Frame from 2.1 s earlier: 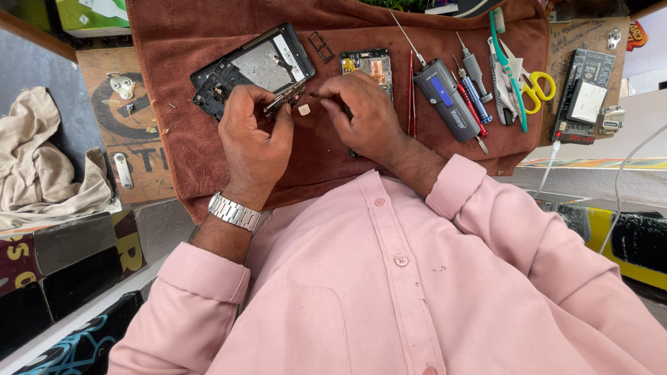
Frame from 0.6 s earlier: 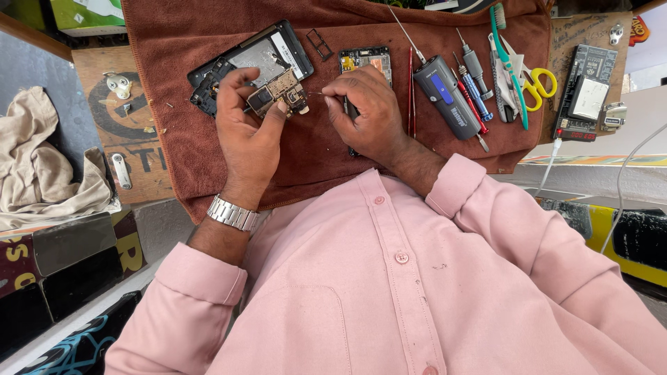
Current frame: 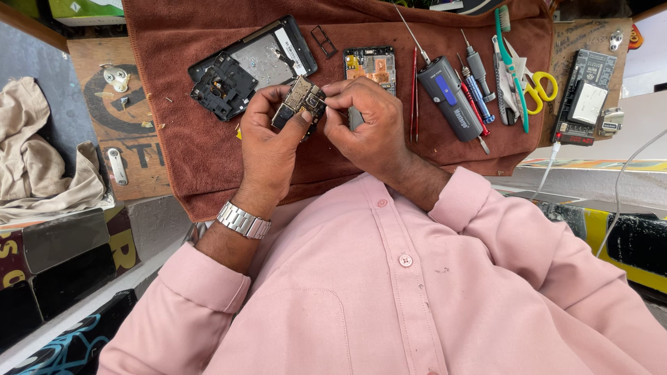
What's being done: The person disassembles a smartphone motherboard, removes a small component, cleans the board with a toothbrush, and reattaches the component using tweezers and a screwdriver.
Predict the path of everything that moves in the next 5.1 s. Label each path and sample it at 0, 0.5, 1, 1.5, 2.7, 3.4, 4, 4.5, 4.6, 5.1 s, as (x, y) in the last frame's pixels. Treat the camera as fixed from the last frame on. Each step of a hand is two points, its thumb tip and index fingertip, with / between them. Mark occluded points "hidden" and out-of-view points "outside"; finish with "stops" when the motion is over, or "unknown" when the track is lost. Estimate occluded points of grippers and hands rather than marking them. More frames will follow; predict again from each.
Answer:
teal toothbrush: (512, 68) (512, 68) (512, 68) (512, 68) (525, 27) (356, 108) (356, 110) (352, 110) (352, 112) (366, 103)
stained white wipe: (509, 73) (509, 73) (509, 73) (509, 73) (500, 57) (372, 132) (371, 141) (365, 143) (364, 143) (378, 135)
left hand: (309, 113)/(297, 92) (309, 113)/(295, 99) (309, 113)/(296, 101) (307, 114)/(293, 103) (300, 113)/(292, 79) stops
right hand: (330, 111)/(334, 105) (328, 112)/(332, 107) (329, 110)/(333, 109) (328, 115)/(333, 111) (519, 57)/(513, 56) (383, 117)/(377, 101) (380, 124)/(371, 111) (375, 128)/(366, 118) (372, 128)/(363, 118) (387, 121)/(377, 111)

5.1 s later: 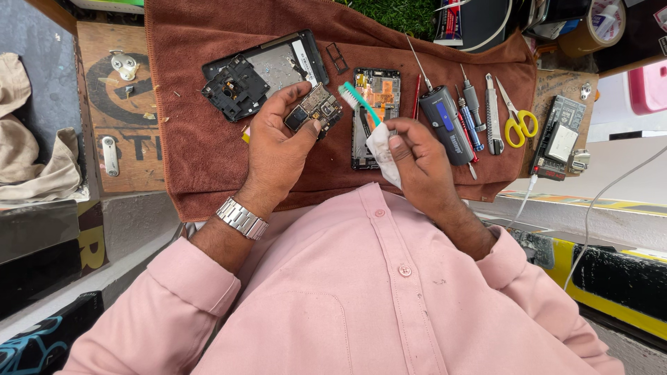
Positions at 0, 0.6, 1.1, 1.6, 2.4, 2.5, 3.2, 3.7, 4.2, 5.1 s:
smartphone motherboard: (314, 109) (311, 108) (304, 105) (304, 101) (258, 80) (239, 81) (305, 144) (308, 160) stops
teal toothbrush: (377, 121) (361, 141) (365, 132) (373, 136) (486, 71) (533, 57) (484, 99) stops
stained white wipe: (385, 152) (371, 163) (368, 153) (375, 155) (458, 116) (496, 104) (471, 116) stops
red tweezers: (417, 98) (417, 98) (417, 98) (417, 98) (417, 98) (417, 98) (417, 98) (417, 98) (417, 98) (418, 121)
left hand: (318, 123)/(310, 87) (314, 120)/(309, 85) (312, 117)/(306, 80) (308, 114)/(302, 79) (256, 92)/(235, 58) (240, 90)/(218, 60) (311, 144)/(307, 132) (307, 134)/(298, 118) (310, 123)/(299, 112) (315, 124)/(297, 108)
right hand: (392, 140)/(383, 130) (378, 154)/(373, 141) (378, 145)/(376, 135) (385, 146)/(385, 137) (493, 95)/(489, 103) (533, 89)/(523, 94) (414, 129)/(418, 114) (412, 136)/(417, 118) (408, 138)/(413, 117) (414, 153)/(425, 115)

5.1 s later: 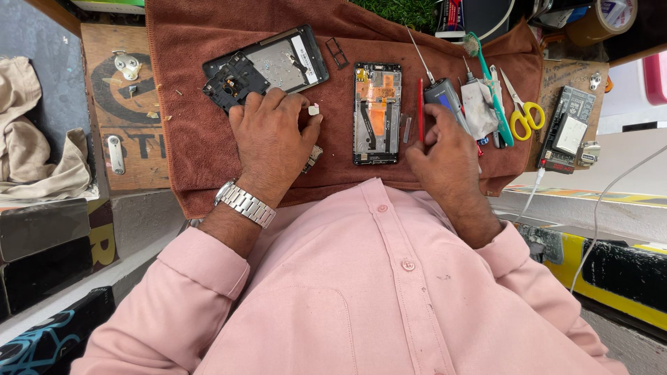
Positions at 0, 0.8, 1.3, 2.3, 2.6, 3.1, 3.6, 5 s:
red tweezers: (421, 112) (353, 90) (354, 95) (358, 100) (360, 99) (357, 101) (358, 102) (375, 91)
right hand: (419, 147)/(430, 109) (336, 99)/(339, 91) (335, 103)/(338, 96) (337, 108)/(340, 98) (338, 107)/(341, 96) (335, 108)/(340, 100) (335, 109)/(339, 100) (351, 106)/(351, 96)

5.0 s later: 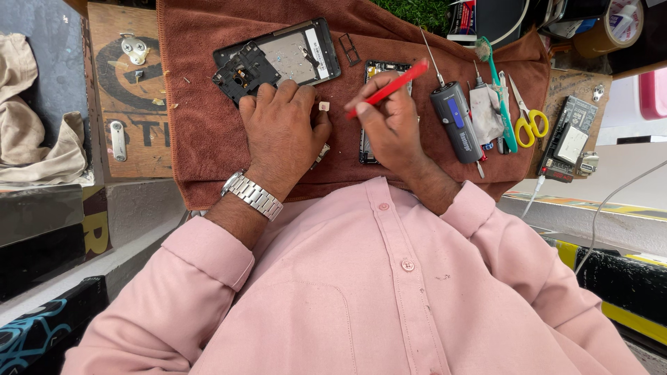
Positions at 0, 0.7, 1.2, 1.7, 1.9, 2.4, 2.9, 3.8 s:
red tweezers: (388, 89) (439, 133) (431, 135) stops
gray precision screwdriver: (479, 81) (479, 81) (503, 73) (517, 80) (553, 77) (368, 97) (341, 99) (347, 87)
right hand: (363, 103)/(363, 93) (437, 146)/(443, 124) (489, 84)/(492, 78) (531, 60)/(530, 64) (587, 78)/(572, 74) (358, 105)/(373, 82) (341, 106)/(345, 88) (350, 92)/(352, 67)

